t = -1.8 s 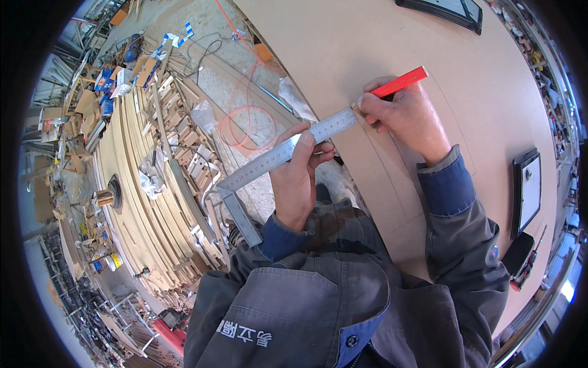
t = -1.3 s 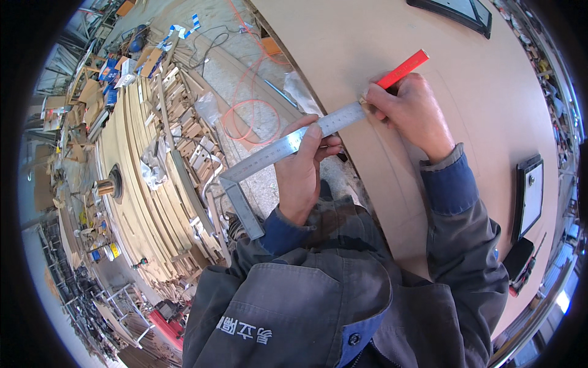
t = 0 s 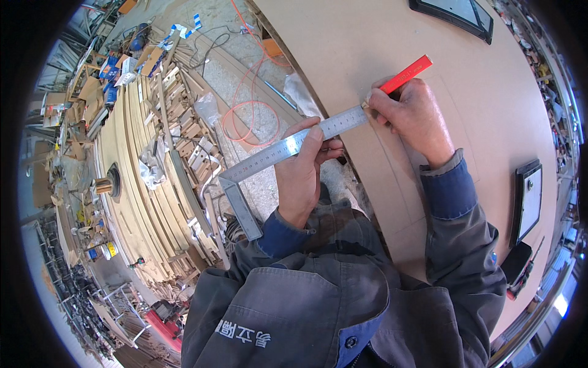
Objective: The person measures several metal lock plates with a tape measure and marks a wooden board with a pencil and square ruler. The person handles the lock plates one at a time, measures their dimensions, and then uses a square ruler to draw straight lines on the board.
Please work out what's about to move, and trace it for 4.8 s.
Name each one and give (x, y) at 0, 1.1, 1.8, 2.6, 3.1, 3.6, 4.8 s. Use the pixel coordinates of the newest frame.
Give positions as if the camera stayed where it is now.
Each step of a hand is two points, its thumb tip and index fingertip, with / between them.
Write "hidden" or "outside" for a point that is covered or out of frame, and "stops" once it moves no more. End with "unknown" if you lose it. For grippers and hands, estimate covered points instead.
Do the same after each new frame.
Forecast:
steel L-shaped square ruler: (280, 151) (280, 151) (291, 174) (303, 196) (312, 216) (319, 231) (323, 239)
red carpenter's pencil: (399, 80) (397, 82) (410, 105) (424, 136) (434, 163) (441, 183) (441, 197)
left hand: (313, 129)/(316, 119) (313, 130)/(315, 119) (325, 151)/(327, 140) (338, 177)/(337, 163) (347, 198)/(347, 181) (355, 214)/(354, 197) (359, 223)/(359, 206)
right hand: (372, 97)/(379, 111) (372, 99)/(374, 112) (385, 123)/(383, 132) (399, 154)/(398, 163) (408, 180)/(408, 190) (415, 197)/(414, 206) (416, 208)/(414, 215)

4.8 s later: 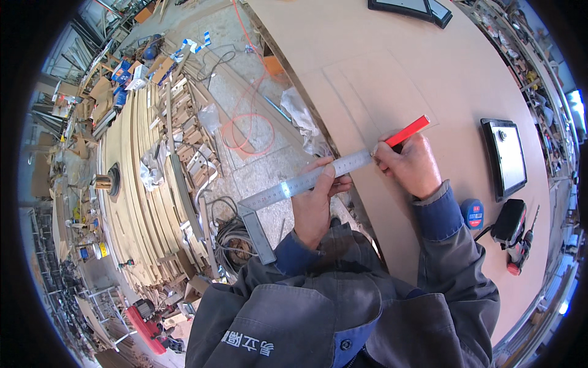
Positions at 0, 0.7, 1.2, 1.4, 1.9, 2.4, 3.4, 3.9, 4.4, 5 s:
steel L-shaped square ruler: (294, 186) (280, 151) (264, 112) (260, 104) (260, 100) (289, 167) (311, 173) (353, 156) (367, 146) (373, 145)
red carpenter's pencil: (401, 136) (380, 94) (350, 55) (343, 48) (348, 45) (407, 147) (399, 133) (436, 115) (469, 118) (471, 128)
left hand: (326, 166)/(328, 158) (310, 131)/(312, 126) (290, 93)/(294, 90) (287, 86)/(290, 83) (284, 84)/(288, 80) (316, 160)/(320, 152) (339, 183)/(350, 180) (288, 159)/(302, 158) (333, 153)/(330, 154) (340, 152)/(319, 148)
right hand: (378, 147)/(379, 159) (359, 109)/(363, 123) (333, 70)/(340, 83) (327, 62)/(333, 74) (329, 55)/(331, 67) (383, 152)/(377, 161) (379, 150)/(374, 144) (419, 128)/(415, 125) (454, 117)/(449, 115) (455, 126)/(446, 126)

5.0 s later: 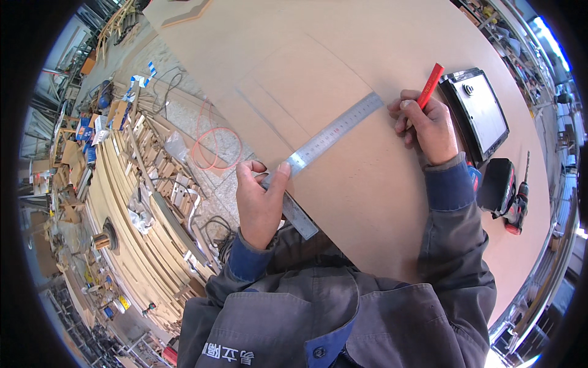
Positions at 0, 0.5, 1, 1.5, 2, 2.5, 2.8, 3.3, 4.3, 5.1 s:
steel L-shaped square ruler: (317, 146) (315, 149) (316, 152) (316, 152) (316, 152) (316, 143) (316, 142) (311, 146) (314, 142) (245, 88)
red carpenter's pencil: (426, 94) (418, 96) (419, 95) (418, 96) (419, 97) (429, 99) (430, 99) (431, 99) (429, 99) (438, 107)
left hand: (282, 167)/(263, 167) (288, 163)/(277, 160) (289, 175)/(287, 188) (288, 174)/(287, 193) (287, 174)/(286, 194) (281, 168)/(275, 191) (282, 166)/(276, 189) (285, 166)/(278, 189) (279, 164)/(276, 186) (219, 107)/(223, 113)
right hand: (406, 98)/(395, 100) (398, 106)/(386, 104) (400, 104)/(388, 103) (400, 105)/(386, 101) (398, 105)/(386, 106) (415, 92)/(401, 102) (419, 89)/(403, 98) (423, 89)/(405, 95) (419, 89)/(402, 99) (428, 99)/(411, 105)

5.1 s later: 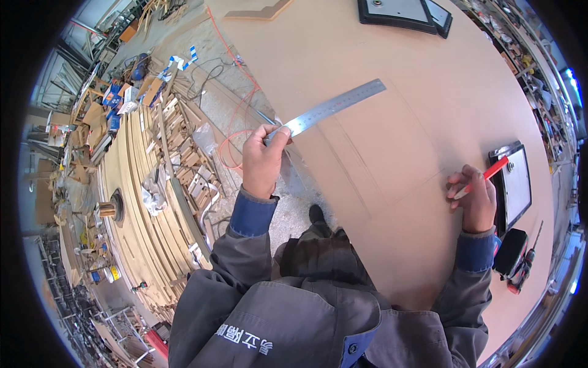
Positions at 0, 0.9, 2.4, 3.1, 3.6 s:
steel L-shaped square ruler: (315, 115) (320, 116) (329, 114) (324, 117) (323, 117)
red carpenter's pencil: (482, 178) (483, 169) (453, 97) stops
left hand: (285, 129)/(285, 135) (293, 127)/(282, 132) (298, 127)/(284, 119) stops
right hand: (477, 169)/(459, 169) (477, 162)/(459, 162) (434, 91)/(425, 96) (439, 88)/(428, 91) (440, 88)/(428, 91)

